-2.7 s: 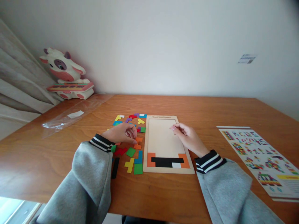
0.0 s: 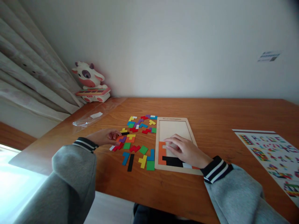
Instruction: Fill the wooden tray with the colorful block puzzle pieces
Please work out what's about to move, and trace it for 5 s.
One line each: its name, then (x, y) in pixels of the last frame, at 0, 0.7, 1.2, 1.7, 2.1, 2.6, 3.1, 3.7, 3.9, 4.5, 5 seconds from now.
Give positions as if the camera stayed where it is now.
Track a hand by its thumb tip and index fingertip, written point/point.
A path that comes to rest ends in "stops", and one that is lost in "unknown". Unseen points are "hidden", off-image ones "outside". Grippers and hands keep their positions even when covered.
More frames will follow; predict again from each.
orange U-shaped puzzle piece: (117, 138) (116, 134) (173, 133) (186, 135) (192, 147) stops
left hand: (121, 145)/(121, 138) (122, 138)/(117, 134) (171, 132)/(168, 133) (166, 133)/(167, 132) (167, 137)/(169, 135) (167, 138)/(169, 137) (167, 139)/(169, 138) (136, 127)/(132, 123) (129, 131)/(121, 127) (131, 133)/(123, 128) (130, 129)/(125, 125)
right hand: (169, 148)/(164, 144) (169, 147)/(165, 143) (172, 137)/(170, 135) (186, 134)/(185, 132) (187, 144)/(187, 144) (188, 148)/(187, 144) (184, 138)/(187, 141) (184, 137)/(188, 141) (183, 137)/(187, 141) (168, 146)/(168, 146) (127, 171)/(129, 154)

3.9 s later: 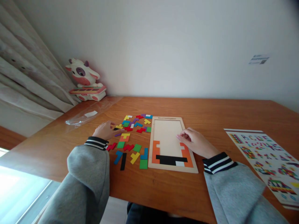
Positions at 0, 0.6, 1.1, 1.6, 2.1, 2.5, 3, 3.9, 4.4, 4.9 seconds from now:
black straight puzzle piece: (123, 161) (123, 161) (124, 161) (128, 162) (163, 144) stops
black straight puzzle piece: (116, 129) (118, 130) (117, 129) (129, 119) (158, 126) (161, 131) (170, 135) (176, 146) stops
left hand: (124, 130)/(115, 126) (125, 132)/(118, 127) (124, 128)/(119, 124) (133, 118)/(132, 118) (160, 125)/(159, 128) (163, 130)/(162, 133) (168, 136)/(171, 139) (170, 148)/(171, 146) stops
right hand: (177, 136)/(181, 139) (161, 145)/(161, 145) (119, 170)/(122, 153) (126, 165)/(127, 155) (164, 143)/(163, 145) (161, 146)/(161, 146) (172, 135)/(171, 136) (176, 143)/(177, 144) (176, 145)/(179, 146) (173, 148)/(177, 146)

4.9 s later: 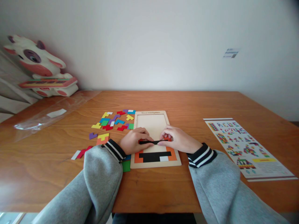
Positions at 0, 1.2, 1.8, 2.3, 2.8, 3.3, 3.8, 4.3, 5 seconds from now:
left hand: (153, 144)/(154, 142) (150, 137)/(150, 136) (150, 138)/(151, 139) (149, 138)/(151, 138) (149, 139)/(152, 138) (144, 132)/(149, 130) (128, 123)/(130, 120) (124, 123)/(122, 122) (124, 123)/(123, 120)
right hand: (157, 144)/(161, 141) (159, 138)/(163, 137) (156, 144)/(160, 140) (157, 139)/(162, 139) (159, 140)/(162, 135) (161, 131)/(165, 133) (165, 127)/(168, 130) stops

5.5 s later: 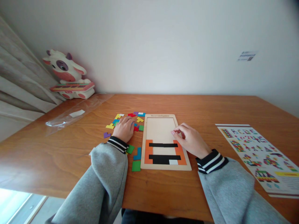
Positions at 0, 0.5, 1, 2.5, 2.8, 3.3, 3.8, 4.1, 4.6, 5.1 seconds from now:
blue L-shaped puzzle piece: (132, 123) (132, 123) (132, 123) (132, 123) (132, 123) (130, 123) (133, 123) (151, 136) (158, 150) (158, 150)
left hand: (134, 123)/(136, 121) (142, 129)/(144, 127) (141, 126)/(142, 123) (128, 128)/(135, 124) (131, 126)/(133, 125) (131, 125)/(131, 123) (130, 122)/(132, 120) (147, 133)/(148, 132) (158, 146)/(158, 146) (155, 139)/(158, 141)
right hand: (173, 132)/(175, 134) (173, 132)/(174, 134) (173, 133)/(174, 135) (172, 133)/(174, 136) (172, 134)/(173, 136) (172, 134)/(174, 137) (172, 134)/(173, 136) (169, 138)/(170, 138) (161, 150)/(164, 151) (161, 150)/(164, 151)

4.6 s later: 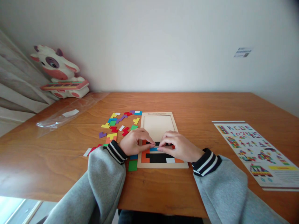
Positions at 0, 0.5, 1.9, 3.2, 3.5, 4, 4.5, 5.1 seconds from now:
blue L-shaped puzzle piece: (134, 157) (134, 157) (136, 153) (137, 147) (134, 147) (145, 135) (161, 138) (167, 148)
left hand: (154, 145)/(155, 145) (151, 138)/(154, 139) (136, 158)/(135, 145) (135, 151)/(135, 141) (133, 152)/(133, 142) (149, 139)/(147, 136) (159, 137)/(160, 138) (158, 144)/(160, 143)
right hand: (158, 149)/(160, 149) (157, 149)/(160, 149) (169, 131)/(167, 129) (169, 131)/(167, 129) (169, 131)/(167, 129) (165, 133)/(164, 133) (161, 140)/(162, 139) (167, 148)/(170, 146)

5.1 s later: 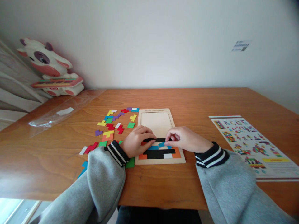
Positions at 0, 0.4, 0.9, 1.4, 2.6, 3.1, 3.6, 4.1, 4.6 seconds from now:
left hand: (155, 140)/(157, 139) (155, 142)/(158, 140) (155, 141)/(160, 138) (155, 142)/(160, 141) (155, 142)/(160, 140) (154, 141)/(161, 138) (155, 141)/(159, 139) (154, 142)/(159, 141) (120, 121)/(118, 120)
right hand: (164, 144)/(167, 143) (163, 144)/(167, 141) (164, 144)/(163, 137) (164, 144)/(164, 138) (168, 132)/(168, 136) (166, 135)/(166, 136) (162, 141)/(163, 140) (161, 141)/(162, 139) (164, 135)/(163, 135)

